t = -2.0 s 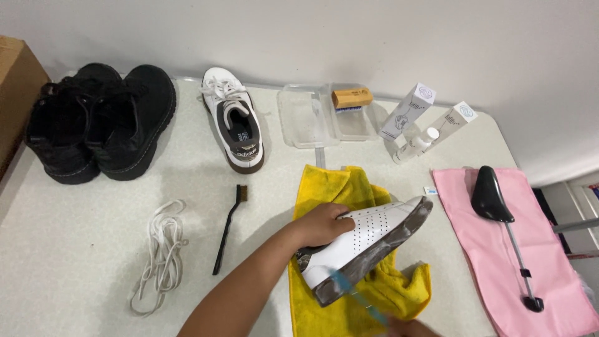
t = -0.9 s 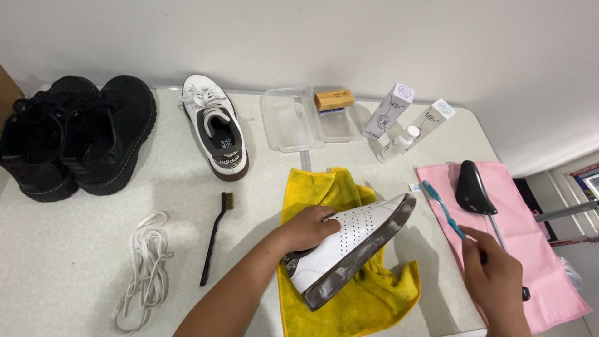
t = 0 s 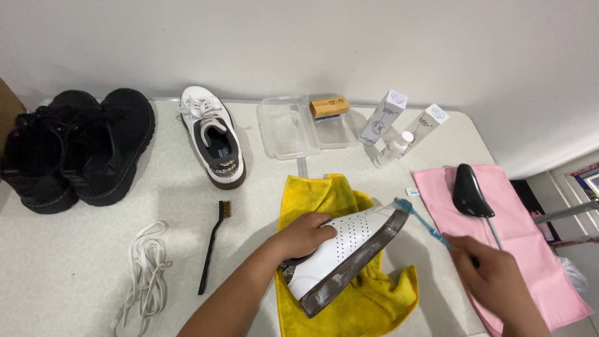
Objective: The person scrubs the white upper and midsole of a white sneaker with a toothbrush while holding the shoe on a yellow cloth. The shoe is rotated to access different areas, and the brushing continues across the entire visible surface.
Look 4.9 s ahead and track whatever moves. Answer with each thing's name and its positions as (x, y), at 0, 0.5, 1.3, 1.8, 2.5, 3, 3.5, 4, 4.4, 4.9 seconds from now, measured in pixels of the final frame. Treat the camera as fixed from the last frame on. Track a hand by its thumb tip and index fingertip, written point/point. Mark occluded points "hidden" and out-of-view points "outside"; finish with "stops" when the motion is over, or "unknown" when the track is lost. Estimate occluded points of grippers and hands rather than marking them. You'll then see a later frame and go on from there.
white unlaced sneaker with brown sole: (343, 253) (345, 252) (344, 248) (346, 246) (350, 243) (349, 243) (349, 249) (348, 250) (350, 249) (347, 245)
blue toothbrush: (432, 230) (415, 256) (398, 264) (379, 281) (404, 261) (434, 232) (430, 242) (398, 263) (371, 293) (390, 269)
left hand: (335, 229)/(330, 238) (336, 226)/(332, 237) (335, 226)/(336, 231) (336, 224)/(336, 230) (340, 221)/(341, 225) (341, 220)/(341, 216) (340, 224)/(338, 235) (341, 225)/(330, 234) (341, 226)/(335, 235) (338, 220)/(338, 228)
right hand: (456, 253)/(443, 242) (436, 276)/(424, 263) (422, 293)/(412, 275) (403, 306)/(396, 301) (426, 295)/(413, 274) (457, 263)/(450, 244) (450, 269)/(442, 259) (432, 285)/(422, 278) (396, 324)/(384, 299) (424, 297)/(405, 276)

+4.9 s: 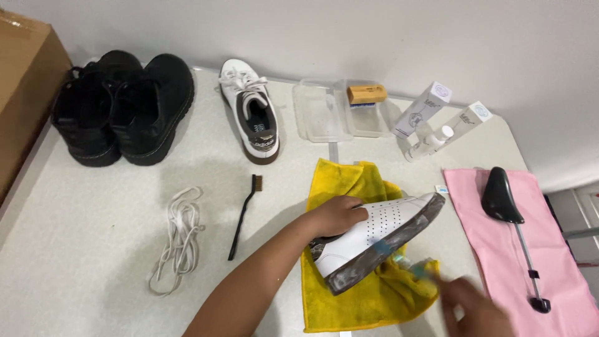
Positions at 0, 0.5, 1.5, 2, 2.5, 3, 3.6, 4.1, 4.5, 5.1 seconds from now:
blue toothbrush: (413, 268) (435, 257) (458, 216) (428, 230) (421, 237) (457, 214) (427, 254) (421, 264) (446, 247) (439, 248)
right hand: (446, 299)/(429, 276) (466, 289)/(450, 268) (468, 204)/(477, 219) (450, 207)/(456, 219) (448, 218)/(450, 229) (483, 203)/(485, 215) (450, 248)/(454, 266) (442, 259)/(444, 273) (471, 249)/(470, 267) (458, 244)/(466, 269)

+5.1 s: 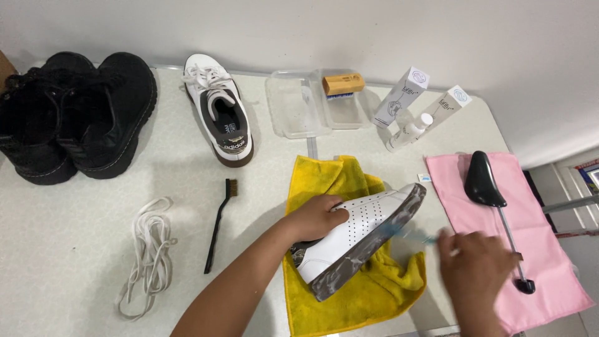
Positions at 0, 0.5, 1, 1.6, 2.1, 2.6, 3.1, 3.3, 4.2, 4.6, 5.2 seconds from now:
white unlaced sneaker with brown sole: (356, 237) (356, 239) (359, 240) (361, 235) (363, 216) (356, 224) (358, 221) (360, 224) (359, 232) stops
blue toothbrush: (423, 239) (464, 200) (412, 253) (372, 284) (366, 275) (394, 241) (398, 214) (442, 183) (431, 184) (406, 213) (425, 203)
left hand: (347, 212)/(340, 222) (346, 214)/(337, 223) (351, 216)/(338, 223) (352, 211)/(344, 216) (356, 199)/(350, 204) (349, 203)/(342, 211) (350, 200)/(348, 201) (352, 199)/(350, 194) (358, 203)/(347, 216) (356, 205)/(345, 216) (353, 206)/(344, 218)
right hand: (442, 233)/(451, 257) (484, 198)/(473, 222) (432, 247)/(439, 263) (393, 282)/(405, 293) (390, 273)/(403, 277) (404, 239)/(421, 247) (410, 199)/(428, 206) (463, 166)/(466, 176) (439, 165)/(450, 173) (419, 186)/(432, 196) (436, 182)/(445, 192)

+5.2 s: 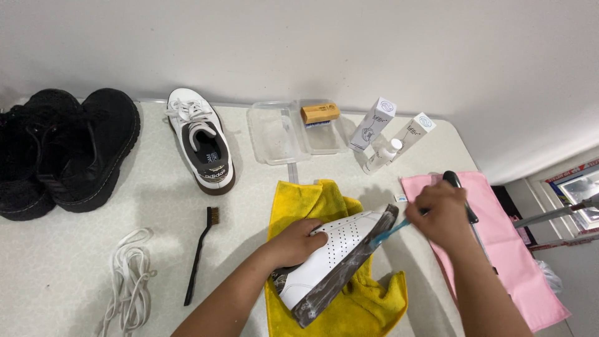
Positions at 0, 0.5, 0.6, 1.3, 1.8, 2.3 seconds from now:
blue toothbrush: (400, 226) (367, 262) (357, 277) (423, 218) (421, 222) (418, 232)
right hand: (408, 205)/(417, 214) (389, 240)/(397, 257) (380, 253)/(389, 271) (447, 245)/(435, 220) (446, 249)/(433, 227) (441, 263)/(429, 235)

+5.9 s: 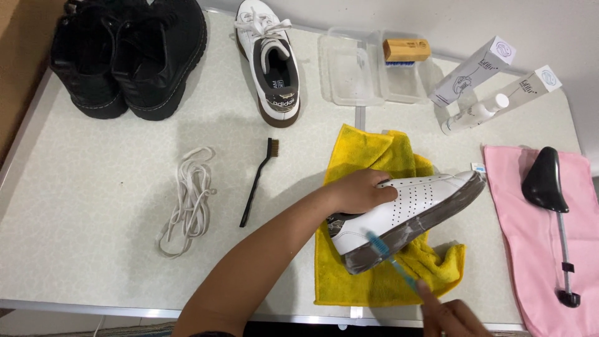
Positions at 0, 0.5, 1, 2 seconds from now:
blue toothbrush: (400, 270) (396, 273) (365, 298) (415, 270)
right hand: (430, 303)/(419, 281) (420, 312)/(410, 285) (407, 335)/(384, 307) (437, 300)/(428, 277)

